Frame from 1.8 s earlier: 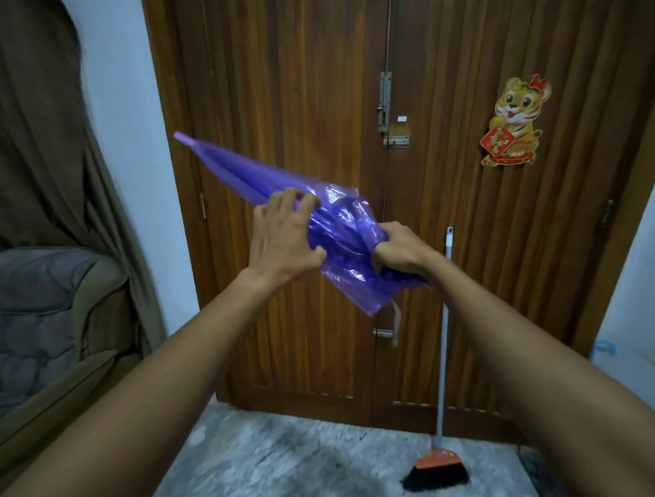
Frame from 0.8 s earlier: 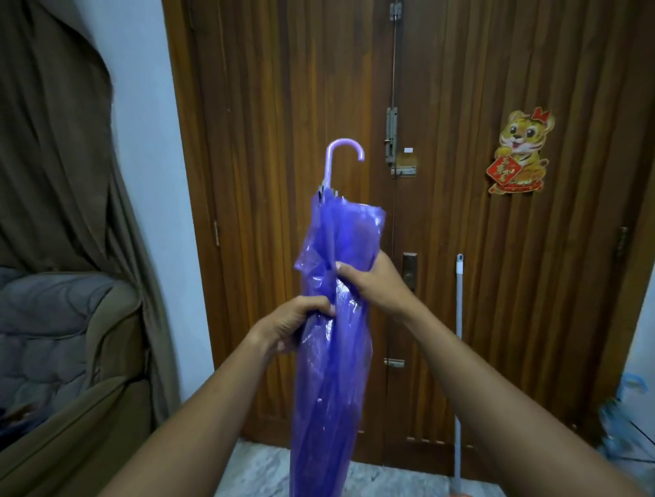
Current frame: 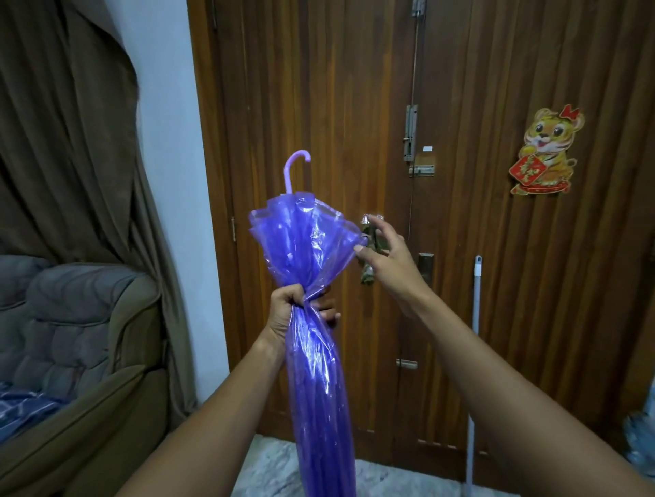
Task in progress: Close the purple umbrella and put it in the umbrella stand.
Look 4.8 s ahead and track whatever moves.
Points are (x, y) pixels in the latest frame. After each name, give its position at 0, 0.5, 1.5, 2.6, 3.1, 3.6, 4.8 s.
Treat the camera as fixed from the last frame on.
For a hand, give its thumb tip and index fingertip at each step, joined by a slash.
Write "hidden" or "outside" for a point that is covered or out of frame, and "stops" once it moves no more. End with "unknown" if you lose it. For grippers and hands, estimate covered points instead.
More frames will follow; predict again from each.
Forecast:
purple umbrella: (312, 343) (302, 344) (316, 341) (299, 345) (312, 345) (339, 346) (335, 338)
left hand: (314, 307)/(318, 295) (316, 289)/(311, 285) (329, 285)/(338, 282) (313, 289)/(313, 284) (321, 278)/(330, 274) (354, 283)/(369, 293) (342, 310)/(354, 299)
right hand: (355, 248)/(363, 218) (373, 245)/(369, 246) (341, 279)/(339, 271) (362, 281)/(363, 281) (355, 270)/(361, 283) (358, 261)/(364, 270) (352, 263)/(363, 278)

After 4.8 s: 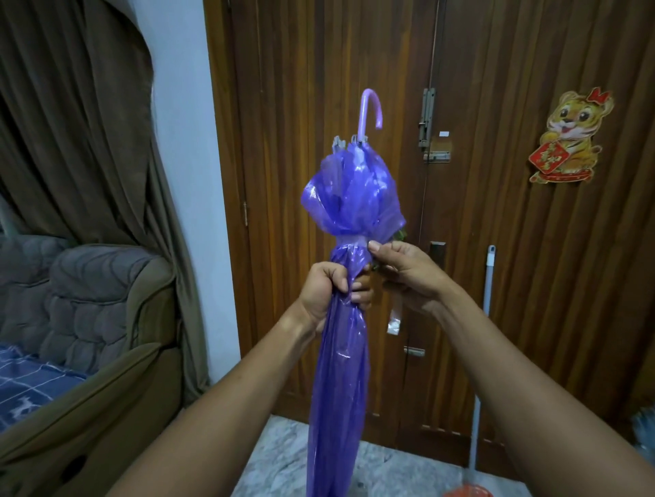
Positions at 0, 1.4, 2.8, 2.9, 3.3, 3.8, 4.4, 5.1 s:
purple umbrella: (345, 318) (336, 324) (346, 323) (347, 322) (365, 301) (353, 292) (363, 315) (358, 314)
left hand: (353, 290)/(365, 280) (352, 298)/(354, 289) (357, 294)/(373, 286) (357, 294)/(376, 293) (383, 305)/(363, 267) (360, 286)/(361, 269) (392, 273)/(387, 275) (352, 265)/(366, 256)
right hand: (363, 244)/(374, 260) (366, 263)/(376, 272) (370, 263)/(370, 260) (367, 269)/(365, 269) (365, 264)/(368, 251) (372, 278)/(377, 270) (380, 263)/(382, 259) (366, 257)/(366, 250)

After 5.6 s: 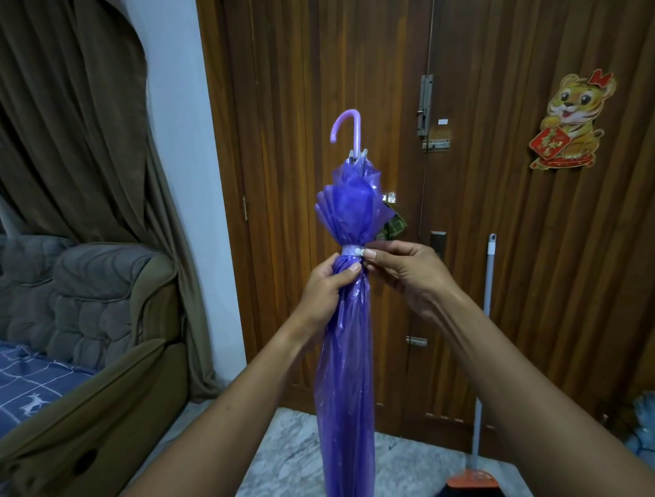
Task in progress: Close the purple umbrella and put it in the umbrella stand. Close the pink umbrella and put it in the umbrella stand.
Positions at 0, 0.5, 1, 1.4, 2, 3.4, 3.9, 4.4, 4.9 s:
purple umbrella: (351, 310) (331, 309) (309, 306) (343, 303) (569, 285) outside (635, 392) (637, 378) (632, 363)
left hand: (359, 266)/(367, 257) (356, 269)/(366, 260) (349, 276)/(359, 264) (380, 283)/(395, 272) (561, 280)/(569, 277) outside (620, 402)/(618, 401) (616, 384)/(606, 381) (509, 362)/(505, 360)
right hand: (366, 253)/(364, 249) (356, 256)/(359, 252) (345, 262)/(358, 258) (385, 271)/(390, 261) (571, 287)/(580, 270) outside (632, 409)/(631, 411) (641, 397)/(643, 397) (522, 360)/(519, 355)

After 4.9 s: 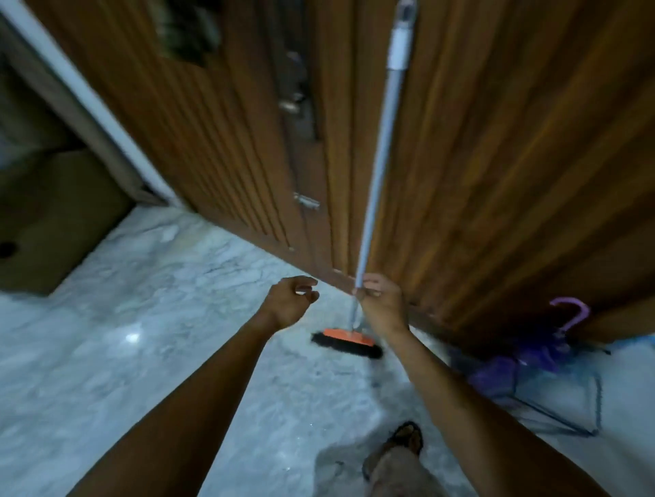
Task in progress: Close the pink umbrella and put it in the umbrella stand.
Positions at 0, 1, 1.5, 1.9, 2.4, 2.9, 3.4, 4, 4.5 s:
left hand: (317, 295)/(318, 288) outside outside outside outside outside outside outside outside
right hand: (353, 291)/(356, 282) outside outside outside outside outside outside outside outside

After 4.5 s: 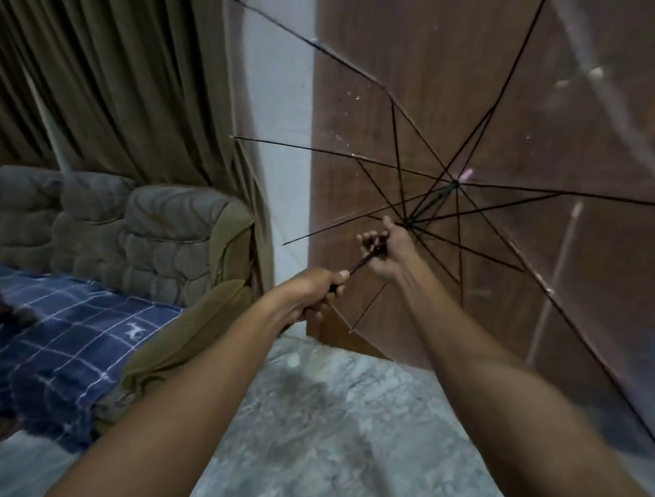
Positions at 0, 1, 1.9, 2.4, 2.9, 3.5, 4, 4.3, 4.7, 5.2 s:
pink umbrella: (425, 210) (610, 175) outside outside (638, 215) (460, 167) (595, 153) (646, 162) (555, 181) (532, 177)
left hand: (344, 272)/(337, 290) (433, 291)/(434, 311) (556, 281)/(575, 309) (567, 297)/(556, 339) (525, 245)/(520, 267) (472, 200)/(447, 190) (603, 213)/(580, 213) (570, 172)/(553, 180) (589, 185)/(563, 184) (561, 202)/(546, 202)
right hand: (384, 220)/(384, 235) (523, 192)/(525, 213) (609, 214)/(607, 238) (576, 263)/(566, 262) (555, 277)/(558, 296) (515, 269)/(508, 253) (536, 256)/(563, 196) (616, 249)/(607, 226) (615, 238)/(590, 213) outside

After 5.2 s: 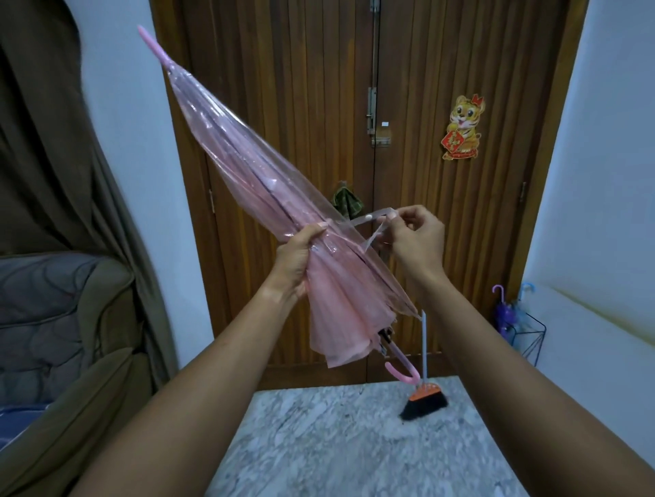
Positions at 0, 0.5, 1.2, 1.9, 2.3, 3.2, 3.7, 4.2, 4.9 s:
pink umbrella: (297, 215) (287, 215) (291, 221) (276, 218) (255, 219) (262, 225) (255, 227) (259, 234) (273, 278)
left hand: (334, 228)/(332, 228) (324, 229)/(320, 231) (319, 242)/(319, 234) (306, 235)/(301, 237) (297, 223)/(297, 227) (294, 212)/(294, 226) (304, 211)/(315, 228) (301, 219)/(313, 233) (316, 267)/(311, 252)
right hand: (394, 214)/(390, 216) (382, 226)/(393, 217) (338, 275)/(332, 259) (332, 276)/(331, 275) (340, 266)/(334, 265) (334, 259)/(355, 246) (340, 260)/(351, 252) (335, 267)/(354, 254) (331, 265)/(332, 238)

